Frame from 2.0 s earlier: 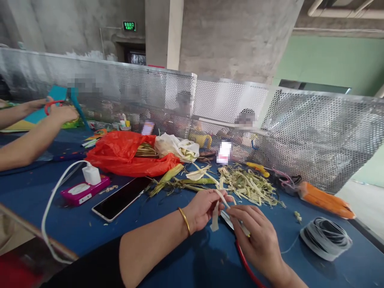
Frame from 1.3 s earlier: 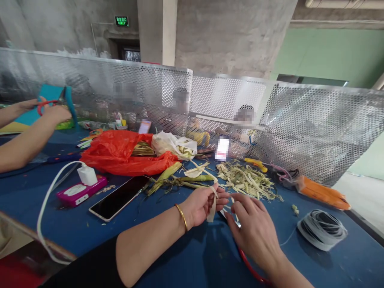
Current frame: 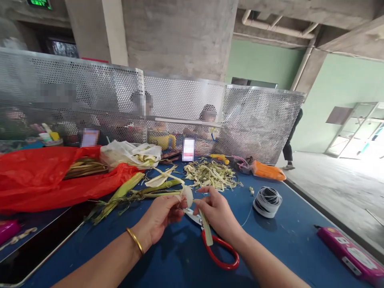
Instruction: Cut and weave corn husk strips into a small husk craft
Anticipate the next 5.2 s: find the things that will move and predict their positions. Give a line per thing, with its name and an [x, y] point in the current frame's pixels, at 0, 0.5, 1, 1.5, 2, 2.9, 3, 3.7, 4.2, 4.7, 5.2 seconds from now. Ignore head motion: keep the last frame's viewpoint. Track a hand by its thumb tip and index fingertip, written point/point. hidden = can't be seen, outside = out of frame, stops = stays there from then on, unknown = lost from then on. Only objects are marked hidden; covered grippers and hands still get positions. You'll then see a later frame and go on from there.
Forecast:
pale woven corn husk strip: [188, 198] [186, 206] [186, 206] [191, 200] [195, 216] [198, 205] [199, 204] [188, 200] [188, 198] [190, 201] [191, 203]
left hand: [187, 197]/[187, 200] [188, 209]/[187, 211] [190, 207]/[186, 211] [193, 202]/[189, 212] [201, 216]/[198, 225] [196, 209]/[199, 207] [200, 212]/[200, 208] [192, 200]/[191, 201] [193, 197]/[190, 198] [193, 202]/[191, 202] [196, 208]/[196, 211]
right hand: [196, 200]/[198, 195] [190, 208]/[185, 206] [190, 217]/[184, 220] [198, 200]/[194, 203] [196, 203]/[195, 212] [199, 199]/[199, 206] [199, 200]/[198, 206] [197, 201]/[197, 190] [197, 198]/[196, 207] [197, 197]/[201, 210] [195, 201]/[199, 212]

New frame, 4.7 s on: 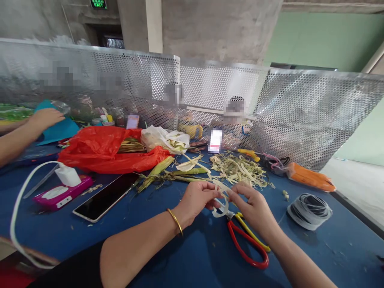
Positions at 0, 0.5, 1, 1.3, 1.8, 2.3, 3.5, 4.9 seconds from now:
pale woven corn husk strip: [220, 191] [221, 194] [227, 208] [233, 214] [236, 217] [224, 199] [221, 188] [217, 188]
left hand: [224, 193]/[221, 193] [226, 200]/[226, 202] [227, 212]/[231, 218] [234, 225]/[241, 230] [242, 228]/[240, 233] [228, 195]/[224, 198] [221, 192]/[223, 189] [222, 189]/[222, 186]
right hand: [229, 189]/[231, 203] [225, 193]/[228, 204] [225, 195]/[230, 203] [227, 190]/[232, 198] [240, 178]/[242, 186] [228, 194]/[227, 200] [224, 201]/[217, 201] [222, 201]/[222, 206]

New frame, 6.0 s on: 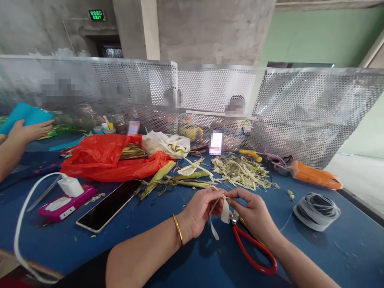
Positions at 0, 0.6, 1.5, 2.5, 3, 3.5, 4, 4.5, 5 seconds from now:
pale woven corn husk strip: [223, 201] [224, 206] [223, 211] [218, 198] [219, 202] [219, 199] [220, 198] [226, 204] [227, 203]
left hand: [225, 192]/[226, 194] [229, 193]/[223, 201] [238, 215]/[235, 223] [220, 187]/[225, 192] [222, 190]/[223, 194] [225, 191]/[227, 189] [226, 194]/[227, 193] [230, 200]/[232, 208] [233, 202]/[231, 208]
right hand: [227, 197]/[225, 200] [232, 196]/[225, 199] [224, 202]/[225, 206] [216, 203]/[214, 211] [222, 206]/[228, 218] [219, 208]/[220, 214] [222, 208]/[229, 223] [228, 195]/[227, 201] [234, 192]/[235, 200]

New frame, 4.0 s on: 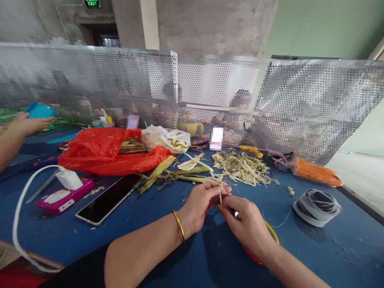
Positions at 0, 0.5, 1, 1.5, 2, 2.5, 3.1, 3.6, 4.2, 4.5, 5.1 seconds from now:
pale woven corn husk strip: [221, 193] [226, 199] [228, 198] [224, 192] [222, 191] [219, 192] [221, 194] [231, 211] [231, 219] [229, 208] [225, 193]
left hand: [227, 189]/[228, 188] [231, 195]/[232, 203] [234, 197]/[232, 203] [226, 188]/[231, 188] [224, 186]/[229, 185] [224, 188]/[223, 191] [224, 189]/[224, 193] [234, 206]/[236, 212] [240, 220]/[237, 223] [235, 201]/[234, 210] [223, 189]/[226, 190]
right hand: [222, 203]/[229, 218] [229, 191]/[227, 196] [235, 188]/[235, 195] [239, 185]/[239, 191] [224, 192]/[219, 201] [233, 195]/[239, 206] [235, 198]/[239, 208] [228, 193]/[228, 198] [223, 199]/[229, 204] [229, 192]/[229, 200] [232, 199]/[222, 196]

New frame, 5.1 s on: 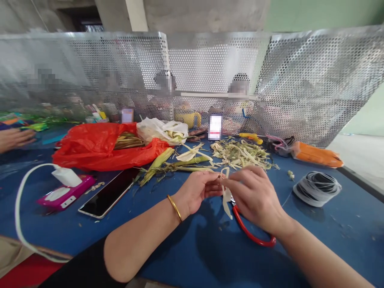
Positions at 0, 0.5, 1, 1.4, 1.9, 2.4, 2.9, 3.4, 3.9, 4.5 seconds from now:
pale woven corn husk strip: [224, 180] [220, 181] [218, 183] [218, 183] [218, 183] [217, 178] [215, 175] [213, 168] [228, 160] [227, 169]
left hand: [222, 177]/[225, 178] [225, 180]/[226, 177] [225, 180]/[225, 178] [221, 175]/[224, 176] [220, 175]/[224, 177] [222, 171]/[221, 173] [219, 172]/[219, 175] [214, 165]/[214, 169] [236, 150]/[232, 161] [237, 170]/[235, 179]
right hand: [231, 185]/[221, 183] [225, 196]/[221, 201] [221, 205]/[219, 209] [221, 201]/[220, 206] [217, 206]/[217, 209] [223, 182]/[226, 189] [223, 188]/[230, 202] [247, 160]/[249, 174] [255, 139]/[251, 144] [224, 162]/[223, 161]

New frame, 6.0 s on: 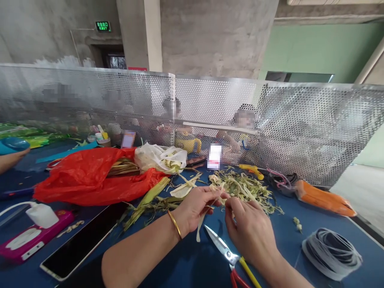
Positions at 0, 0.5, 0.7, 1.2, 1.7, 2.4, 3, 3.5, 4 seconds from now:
pale woven corn husk strip: [220, 196] [223, 196] [223, 198] [226, 202] [224, 203] [213, 200] [221, 201] [224, 204] [225, 205]
left hand: [225, 193]/[225, 192] [233, 200]/[228, 200] [232, 202]/[228, 203] [231, 196]/[226, 202] [233, 202]/[227, 202] [221, 192]/[219, 193] [233, 208]/[230, 209] [235, 215]/[233, 215] [237, 215]/[231, 210]
right hand: [230, 206]/[226, 207] [212, 223]/[209, 220] [213, 223]/[211, 223] [230, 194]/[231, 204] [227, 195]/[230, 206] [222, 211]/[212, 202] [231, 202]/[232, 209] stops

